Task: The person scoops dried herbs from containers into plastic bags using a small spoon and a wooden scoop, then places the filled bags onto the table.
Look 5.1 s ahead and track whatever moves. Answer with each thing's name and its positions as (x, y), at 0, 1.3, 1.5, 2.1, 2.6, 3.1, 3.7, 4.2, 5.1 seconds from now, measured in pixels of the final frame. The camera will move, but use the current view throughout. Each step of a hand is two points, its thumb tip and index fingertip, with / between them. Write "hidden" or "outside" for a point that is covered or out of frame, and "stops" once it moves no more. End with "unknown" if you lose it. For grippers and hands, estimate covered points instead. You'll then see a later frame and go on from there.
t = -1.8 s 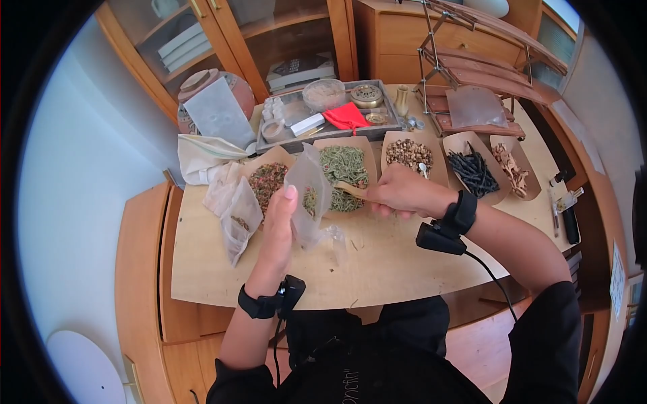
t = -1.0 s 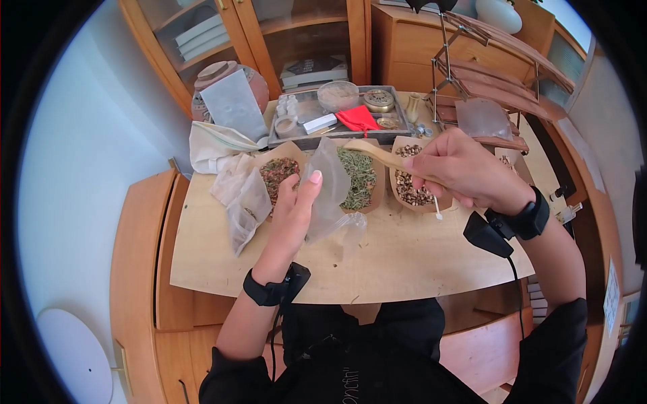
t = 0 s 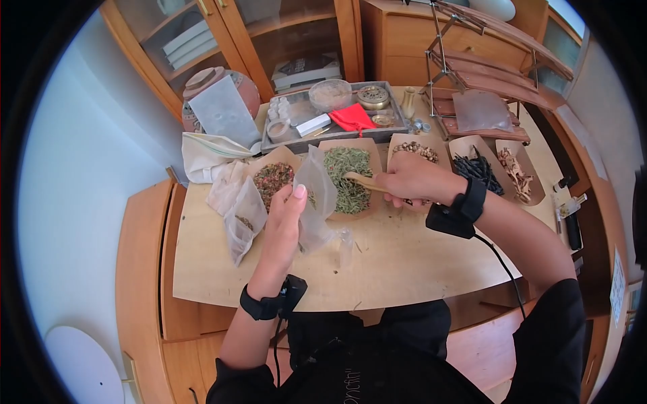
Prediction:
translucent white drawstring sachet bag: (314, 199) (316, 200) (303, 203) (291, 210) (301, 209) (317, 209) (319, 208) (318, 207) (325, 208)
wooden scoop tongs: (374, 184) (355, 185) (378, 154) (373, 181) (385, 185) (391, 170) (383, 183) (373, 191) (399, 184)
left hand: (291, 188)/(297, 184) (295, 186)/(293, 187) (281, 193)/(295, 193) (264, 204)/(282, 193) (275, 204)/(288, 191) (294, 200)/(303, 192) (295, 200)/(303, 190) stops
right hand: (378, 181)/(396, 201) (375, 191)/(404, 208) (393, 164)/(409, 174) (383, 192)/(394, 187) (400, 192)/(411, 193) (408, 177)/(421, 182) (402, 182)/(405, 184) (386, 191)/(398, 193) (415, 184)/(422, 186)

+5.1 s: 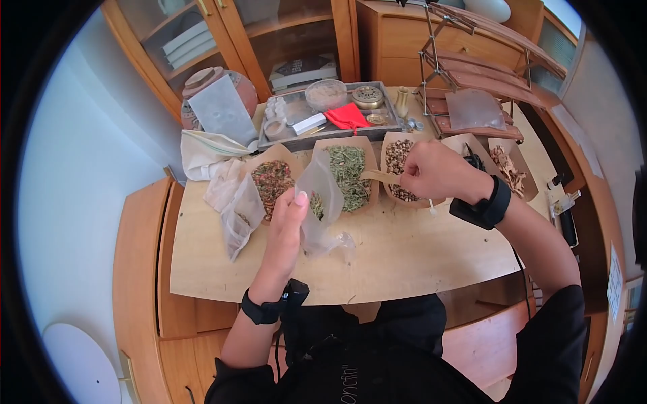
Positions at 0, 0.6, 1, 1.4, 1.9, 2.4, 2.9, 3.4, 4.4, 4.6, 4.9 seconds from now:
translucent white drawstring sachet bag: (319, 202) (318, 203) (308, 202) (317, 192) (324, 188) (314, 193) (299, 206) (308, 204) (319, 202) stops
wooden scoop tongs: (392, 179) (372, 191) (373, 187) (387, 165) (389, 140) (372, 158) (374, 208) (373, 183) (384, 186) (384, 188) (372, 191)
left hand: (293, 193)/(303, 184) (294, 193)/(305, 185) (281, 195)/(296, 185) (296, 179)/(291, 180) (311, 167)/(287, 176) (295, 176)/(286, 180) (274, 198)/(280, 196) (282, 192)/(298, 190) (291, 193)/(299, 182) (296, 191)/(304, 180) (295, 189)/(304, 179)
right hand: (407, 179)/(414, 181) (382, 188)/(394, 202) (380, 185)/(387, 197) (396, 161)/(400, 175) (399, 133)/(409, 155) (393, 160)/(408, 165) (389, 216)/(397, 208) (388, 193)/(401, 188) (397, 177)/(411, 187) (395, 185)/(410, 192) (389, 200)/(398, 196)

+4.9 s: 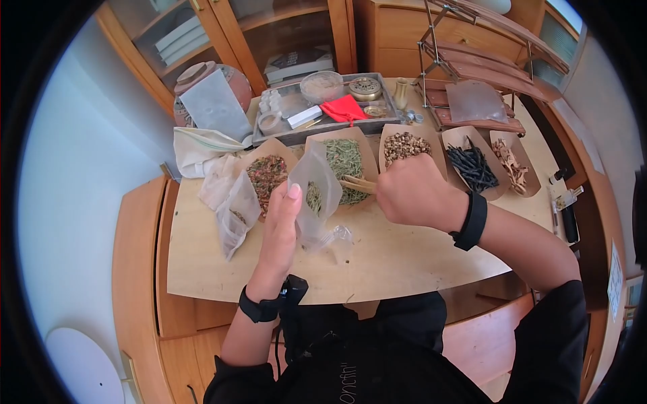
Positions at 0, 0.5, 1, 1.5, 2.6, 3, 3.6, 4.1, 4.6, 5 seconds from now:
wooden scoop tongs: (370, 187) (373, 183) (385, 157) (358, 174) (365, 168) (367, 172) (364, 175) (378, 149) (351, 167) (387, 185)
left hand: (289, 187)/(299, 175) (280, 187)/(291, 175) (294, 176)/(285, 179) (297, 172)/(285, 176) (287, 190)/(287, 188) (282, 192)/(283, 189) (283, 191)/(286, 188) (292, 180)/(280, 181) (288, 176)/(281, 178) (281, 188)/(273, 187)
right hand: (388, 196)/(397, 192) (385, 183)/(390, 189) (400, 155)/(407, 173) (380, 172)/(399, 183) (379, 163)/(391, 179) (387, 171)/(394, 175) (376, 174)/(383, 173) (391, 147)/(395, 161) (379, 168)/(397, 175) (403, 182)/(417, 196)

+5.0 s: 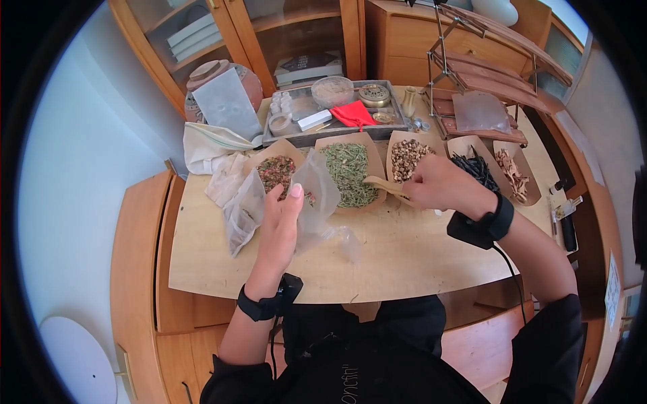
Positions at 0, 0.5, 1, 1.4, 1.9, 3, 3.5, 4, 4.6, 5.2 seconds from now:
translucent white drawstring sachet bag: (315, 197) (315, 197) (319, 190) (324, 186) (318, 194) (320, 192) (320, 192) (313, 197) stops
wooden scoop tongs: (394, 189) (369, 185) (387, 153) (355, 166) (395, 177) (375, 172) (381, 159) (377, 193) (378, 180) (391, 175)
left hand: (294, 186)/(283, 186) (294, 184)/(285, 184) (300, 173)/(285, 176) (308, 168)/(289, 170) (298, 179)/(286, 179) (300, 176)/(284, 177) (304, 177)/(284, 177) (292, 183)/(280, 185) (283, 186)/(280, 186) (287, 189)/(286, 188)
right hand: (410, 187)/(423, 201) (376, 185)/(387, 199) (397, 152)/(409, 172) (370, 164)/(398, 175) (400, 174)/(413, 191) (380, 170)/(387, 184) (388, 163)/(396, 176) (392, 199)/(404, 195) (388, 184)/(400, 184) (405, 168)/(417, 173)

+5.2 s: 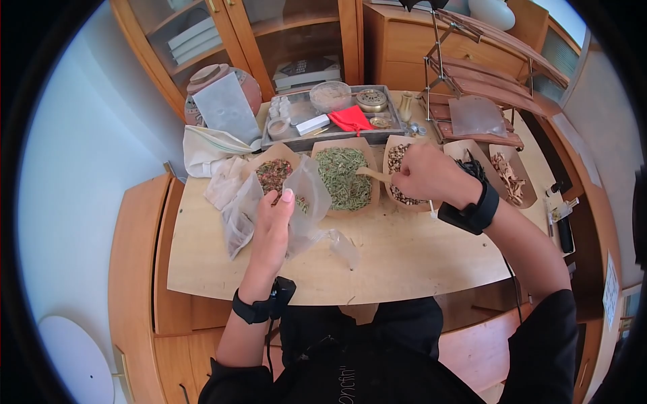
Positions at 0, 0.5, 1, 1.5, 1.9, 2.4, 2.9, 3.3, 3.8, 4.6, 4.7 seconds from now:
wooden scoop tongs: (387, 179) (365, 190) (372, 186) (379, 157) (370, 163) (379, 194) (361, 199) (376, 179) (364, 171) (380, 185) (371, 184)
left hand: (285, 192)/(284, 191) (289, 191)/(282, 191) (291, 190)/(283, 190) (301, 182)/(282, 185) (293, 186)/(279, 187) (291, 190)/(277, 190) (291, 188)/(279, 189) (295, 186)/(277, 187) (301, 185)/(282, 186) (286, 191)/(269, 189) (285, 190)/(269, 189)
right hand: (401, 172)/(413, 176) (379, 192)/(389, 194) (380, 187)/(386, 197) (394, 158)/(402, 174) (387, 169)/(403, 187) (388, 194)/(403, 208) (367, 200)/(376, 214) (386, 182)/(390, 195) (379, 169)/(391, 185) (387, 185)/(400, 201) (379, 183)/(392, 200)

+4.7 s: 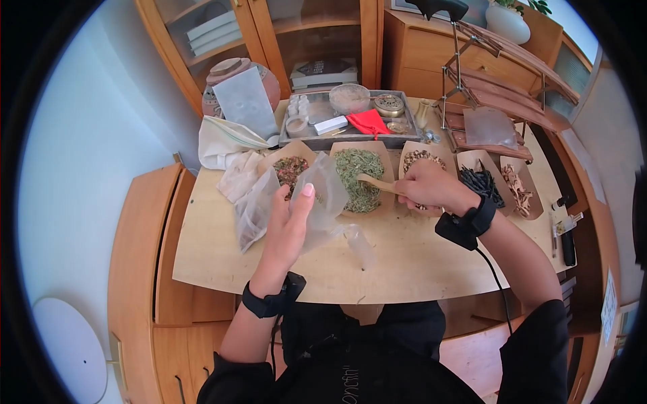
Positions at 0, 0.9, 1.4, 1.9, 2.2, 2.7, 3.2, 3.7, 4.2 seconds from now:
wooden scoop tongs: (388, 187) (383, 189) (381, 172) (404, 182) (378, 183) (383, 182) (380, 180) (395, 190) (370, 188)
right hand: (396, 187)/(407, 204) (393, 191)/(397, 205) (396, 175)/(403, 192) (408, 177)/(415, 196) (384, 182)/(393, 197) (391, 184)/(396, 198) (400, 179)/(412, 198) (401, 187)/(413, 204) (373, 186)/(383, 201)

